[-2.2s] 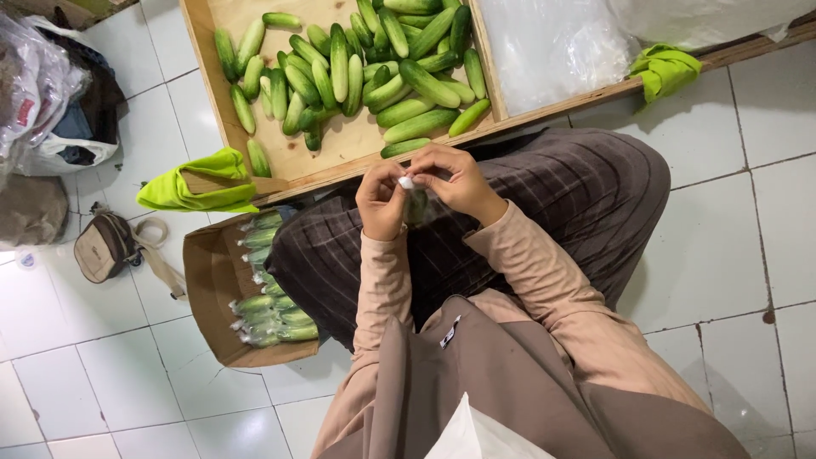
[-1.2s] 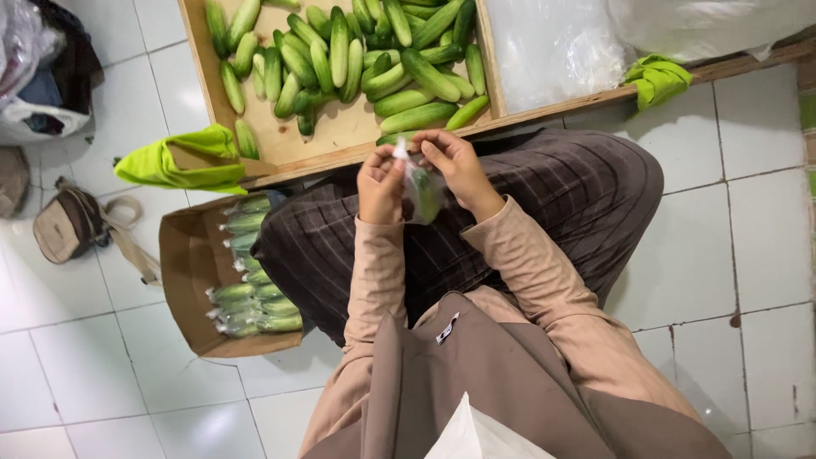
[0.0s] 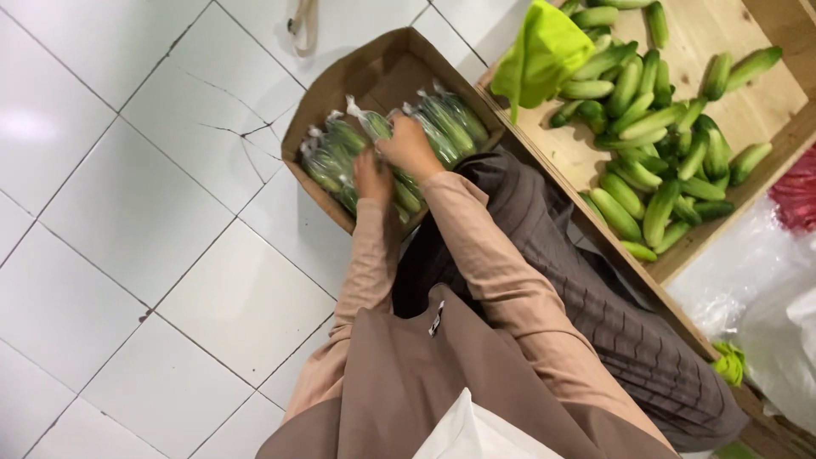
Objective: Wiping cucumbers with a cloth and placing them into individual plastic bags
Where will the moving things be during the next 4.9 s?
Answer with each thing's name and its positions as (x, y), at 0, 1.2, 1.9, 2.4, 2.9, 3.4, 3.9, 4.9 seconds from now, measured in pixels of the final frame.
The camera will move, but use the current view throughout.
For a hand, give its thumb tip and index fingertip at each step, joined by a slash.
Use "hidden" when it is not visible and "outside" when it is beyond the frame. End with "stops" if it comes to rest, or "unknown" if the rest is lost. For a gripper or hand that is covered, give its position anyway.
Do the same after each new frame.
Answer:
cucumber in a knotted clear bag: (376, 128) (357, 130) stops
lime green cloth: (541, 54) (541, 54) (540, 57) (663, 238) (595, 286) (588, 273) (587, 270) (584, 267)
left hand: (385, 163)/(375, 145) (395, 184)/(379, 162) (422, 179)/(417, 168) (486, 189)/(491, 175) (579, 195)/(584, 183) (565, 191)/(565, 173) (580, 208)/(573, 194) (587, 133)/(608, 102)
right hand: (376, 142)/(388, 123) (373, 121)/(368, 109) (534, 79)/(552, 80) (685, 255)/(690, 249) (598, 275)/(601, 267) (588, 257)/(589, 255) stops

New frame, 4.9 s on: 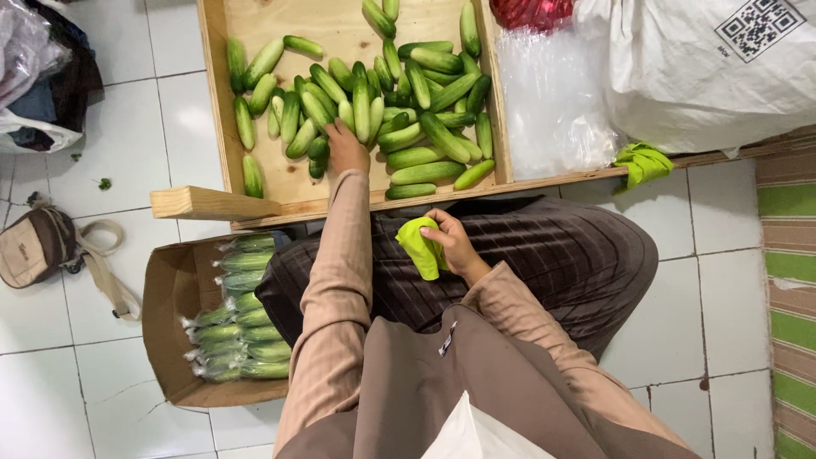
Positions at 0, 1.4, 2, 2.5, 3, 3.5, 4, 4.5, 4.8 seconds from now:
lime green cloth: (421, 245) (422, 236) (420, 250) (404, 252) (395, 247) (395, 234) (413, 251) (406, 247) (417, 245)
pale green cucumber: (345, 119) hidden hidden hidden hidden hidden (394, 232) (394, 227) (394, 224)
left hand: (353, 144)/(335, 118) (388, 242)/(421, 227) (390, 236)/(412, 237) (396, 230)/(406, 228) (398, 225)/(396, 215) (401, 218)/(389, 202) (400, 225)/(405, 208) (388, 217)/(392, 205) (396, 218)/(406, 205)
right hand: (422, 228)/(424, 224) (398, 256)/(420, 206) (426, 207)/(409, 201) (401, 230)/(393, 226) (383, 237)/(385, 205) (385, 239)/(394, 200) (411, 214)/(403, 239) (393, 236)/(389, 227) (406, 225)/(410, 239)

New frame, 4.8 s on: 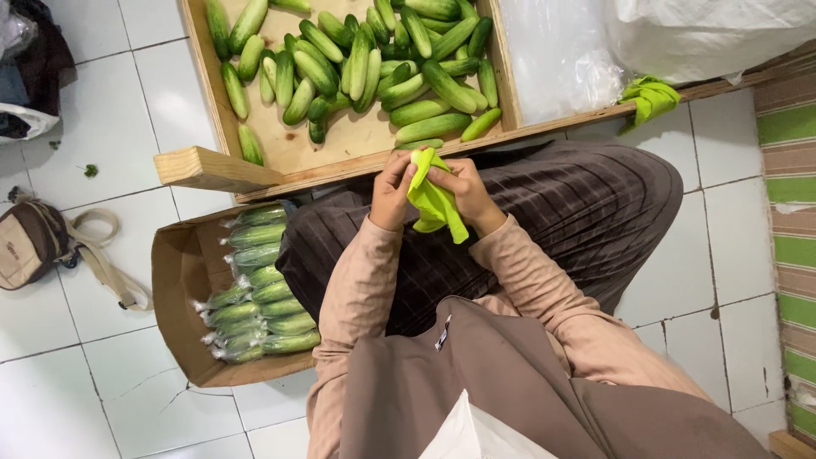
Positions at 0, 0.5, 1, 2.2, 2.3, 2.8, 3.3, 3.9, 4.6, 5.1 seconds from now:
lime green cloth: (435, 196) (423, 193) (419, 194) (434, 190) (432, 186) (427, 189) (425, 186) (430, 188) (431, 176) (436, 169)
pale green cucumber: (420, 163) (401, 161) (386, 163) (408, 160) (406, 158) (411, 161) (404, 155) (408, 157) (420, 165) (411, 170)
left hand: (415, 163)/(424, 149) (389, 160)/(392, 156) (365, 155)/(368, 146) (390, 160)/(395, 131) (394, 159)/(395, 133) (413, 164)/(405, 144) (392, 152)/(390, 137) (405, 161)/(397, 142) (412, 166)/(413, 149) (431, 169)/(431, 160)
right hand: (426, 170)/(431, 185) (412, 180)/(417, 183) (423, 165)/(409, 172) (434, 167)/(418, 172) (436, 161)/(416, 168) (425, 167)/(411, 164) (430, 167)/(415, 171) (429, 167)/(412, 166) (430, 172)/(443, 149) (453, 155)/(438, 154)

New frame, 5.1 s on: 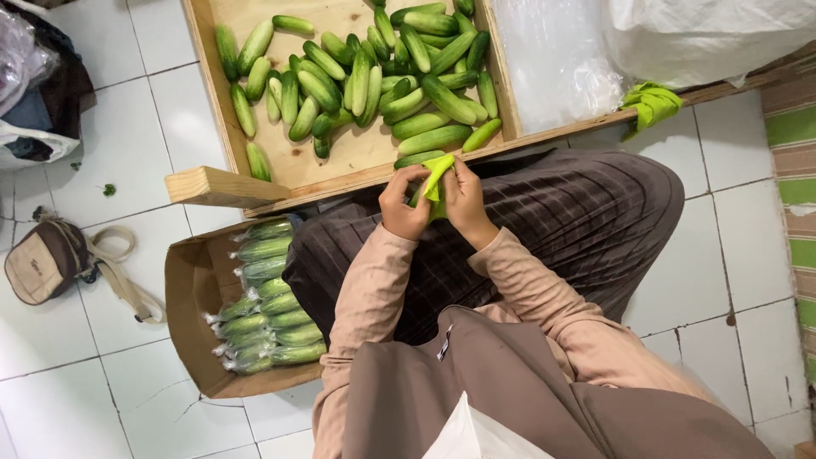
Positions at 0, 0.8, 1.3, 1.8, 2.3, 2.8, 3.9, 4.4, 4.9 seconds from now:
lime green cloth: (436, 180) (415, 188) (369, 202) (286, 191) (234, 174) (197, 186) stops
pale green cucumber: (409, 182) (396, 188) (319, 216) (238, 259) (228, 252) (372, 186) (515, 135) (517, 135) (556, 133)
clear plastic bag: hidden hidden hidden hidden hidden hidden hidden (513, 87) (494, 71)
left hand: (428, 180)/(428, 172) (380, 185)/(393, 171) (347, 200)/(326, 202) (243, 236)/(232, 242) (226, 236)/(233, 239) (378, 181)/(376, 175) (511, 87)/(502, 79) (504, 72)/(494, 82) (496, 115)/(480, 87)
right hand: (451, 166)/(436, 165) (406, 190)/(396, 186) (359, 210)/(338, 194) (243, 192)/(227, 192) (221, 163)/(199, 163) (389, 196)/(377, 187) (518, 139)/(517, 134) (518, 138)/(517, 132) (539, 131)/(551, 123)

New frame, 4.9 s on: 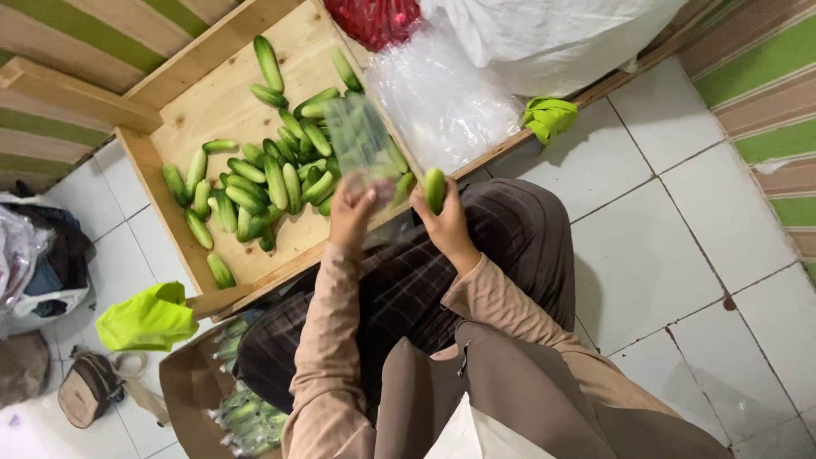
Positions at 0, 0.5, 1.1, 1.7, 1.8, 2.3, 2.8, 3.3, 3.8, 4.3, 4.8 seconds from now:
pale green cucumber: (435, 191) (381, 241) (308, 283) (310, 270) (307, 273) (295, 292) (314, 292) (287, 291) (298, 282) (295, 285) (304, 288)
clear plastic bag: (363, 153) (341, 249) (291, 274) (309, 277) (308, 279) (296, 290) (289, 272) (262, 287) (275, 284) stops
left hand: (377, 191)/(359, 168) (354, 254)/(357, 250) (316, 261)/(304, 261) (346, 272)/(329, 253) (347, 272)/(329, 252) (324, 275)/(327, 272) (276, 259)/(296, 263) (234, 274)/(247, 274) (248, 277)/(259, 278) (250, 279)/(259, 279) (230, 290)/(247, 285)
right hand: (415, 197)/(430, 182) (358, 260)/(366, 247) (310, 292)/(313, 272) (284, 289)/(277, 270) (280, 291)/(271, 273) (274, 300)/(276, 300) (282, 270)/(278, 254) (326, 291)/(319, 297) (315, 301)/(309, 293) (308, 296)/(313, 295) (338, 275)/(339, 268)

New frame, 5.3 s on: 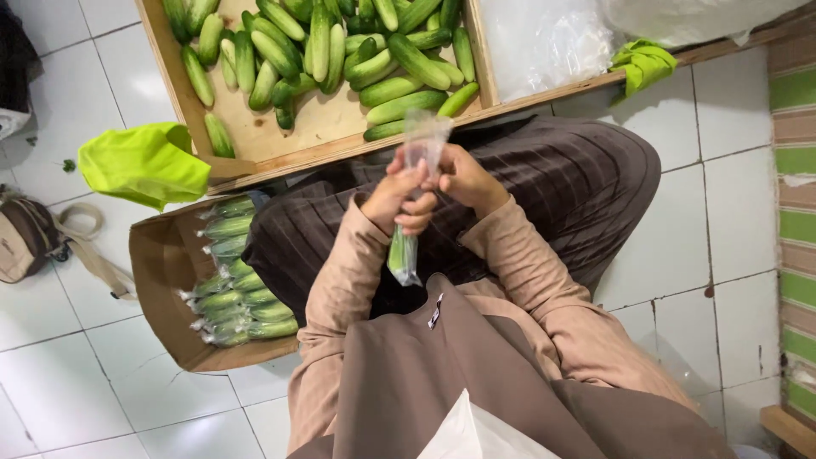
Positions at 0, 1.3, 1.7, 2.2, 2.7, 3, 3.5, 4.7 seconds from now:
pale green cucumber: (404, 242) (395, 269) (382, 274) (431, 254) (498, 225) (522, 186) (458, 127) hidden
clear plastic bag: (411, 214) (400, 259) (388, 264) (426, 192) (499, 221) (523, 182) (457, 125) (457, 142)
left hand: (418, 156)/(428, 185) (414, 200)/(411, 224) (423, 227)/(415, 241) (421, 205)/(414, 198) (502, 207)/(500, 201) (505, 161)/(497, 163) (450, 121)/(443, 123) (447, 162)/(440, 153)
right hand: (441, 185)/(396, 151) (433, 194)/(395, 178) (441, 215)/(442, 224) (457, 173)/(439, 183) (476, 193)/(465, 190) (476, 171)/(467, 184) (427, 144)/(432, 148) (457, 149)/(457, 148)

